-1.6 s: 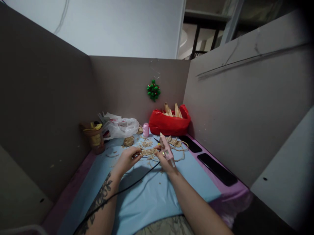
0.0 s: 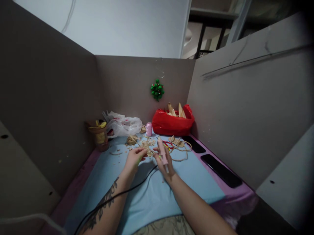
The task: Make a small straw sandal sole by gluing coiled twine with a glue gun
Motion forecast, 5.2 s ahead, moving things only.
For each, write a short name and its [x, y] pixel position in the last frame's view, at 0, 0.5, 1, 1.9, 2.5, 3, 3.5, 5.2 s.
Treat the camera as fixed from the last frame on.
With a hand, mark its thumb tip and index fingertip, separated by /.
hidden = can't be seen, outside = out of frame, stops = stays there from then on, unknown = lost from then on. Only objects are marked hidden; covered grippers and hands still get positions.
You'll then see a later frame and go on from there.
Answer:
coiled straw twine sole: [150, 153] [150, 155] [150, 156] [149, 157] [150, 157] [150, 156] [150, 159] [152, 162]
left hand: [149, 150]/[147, 151] [152, 154]/[150, 156] [152, 156]/[150, 158] [152, 156]/[149, 158] [153, 157]/[149, 159] [151, 153]/[150, 157] [152, 153]/[150, 157] [154, 156]/[151, 163]

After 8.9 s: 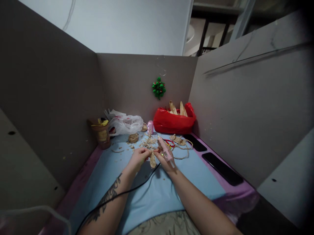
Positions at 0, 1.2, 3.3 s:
coiled straw twine sole: [153, 159] [149, 151] [154, 150]
left hand: [152, 152]/[149, 156] [148, 145]/[145, 150] [155, 150]/[151, 149]

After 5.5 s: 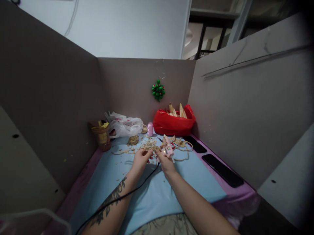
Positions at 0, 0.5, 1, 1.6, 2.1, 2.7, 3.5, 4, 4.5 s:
pink glue gun: [168, 149] [164, 151] [162, 152] [171, 150] [172, 149] [174, 149] [174, 148] [172, 149] [169, 151]
left hand: [153, 150]/[153, 154] [152, 153]/[153, 156] [152, 154]/[152, 157] [152, 150]/[151, 154] [154, 154]/[153, 159] [148, 152]/[148, 149] [149, 150]/[148, 149] [149, 151]/[149, 149] [152, 154]/[151, 151]

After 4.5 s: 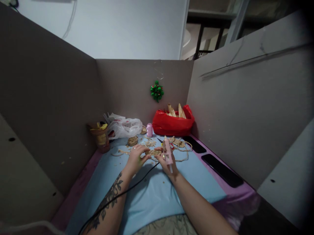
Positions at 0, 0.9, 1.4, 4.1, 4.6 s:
coiled straw twine sole: [154, 153] [153, 155] [152, 154] hidden [129, 157]
right hand: [156, 155]/[165, 139] [155, 156]/[161, 140] [155, 156]/[162, 140] [158, 151]/[162, 147] [158, 152]/[161, 147]

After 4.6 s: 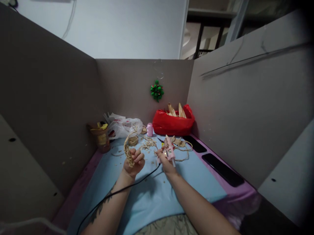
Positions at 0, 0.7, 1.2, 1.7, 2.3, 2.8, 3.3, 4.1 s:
pink glue gun: [170, 149] [169, 150] [170, 149] [165, 150] [165, 150] [162, 152] [163, 151] hidden
coiled straw twine sole: [129, 157] [130, 162] [151, 156] [152, 156] [152, 157] [149, 152] [150, 153] [152, 151]
left hand: [132, 150]/[132, 156] [134, 150]/[133, 162] [152, 151]/[150, 156] [152, 152]/[151, 155] [152, 154]/[150, 157] [148, 149]/[147, 153] [148, 148]/[146, 150] [149, 149]/[148, 150]
right hand: [158, 152]/[162, 147] [158, 152]/[161, 148] [159, 150]/[162, 146] [155, 154]/[158, 149] [154, 154]/[156, 149] [151, 157]/[154, 150] [152, 156]/[155, 149] unknown

